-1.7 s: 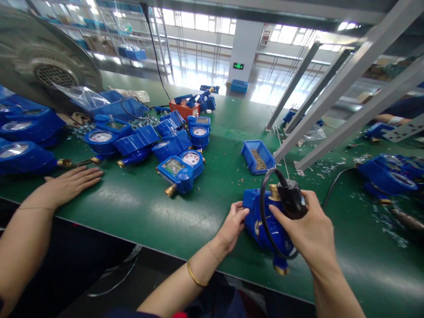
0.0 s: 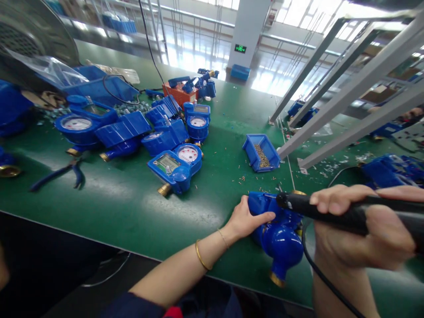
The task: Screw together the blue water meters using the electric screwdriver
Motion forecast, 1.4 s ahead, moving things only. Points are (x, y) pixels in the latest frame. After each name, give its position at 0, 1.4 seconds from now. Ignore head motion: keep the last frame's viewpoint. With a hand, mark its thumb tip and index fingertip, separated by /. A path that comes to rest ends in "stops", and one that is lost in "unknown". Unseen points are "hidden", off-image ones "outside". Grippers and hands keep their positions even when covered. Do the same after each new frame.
black electric screwdriver: (351, 215) (322, 198)
right hand: (359, 204)/(379, 186) (309, 209)/(316, 190)

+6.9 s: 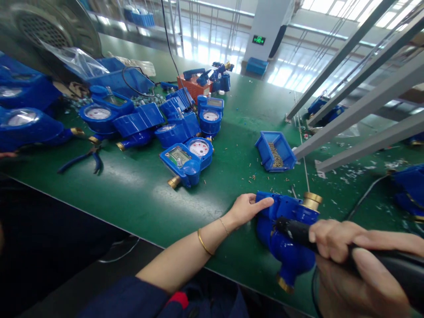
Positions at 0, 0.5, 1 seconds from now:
black electric screwdriver: (344, 249) (375, 241) (388, 238)
left hand: (274, 201)/(260, 210) (281, 208)/(268, 190) (296, 213)/(283, 218)

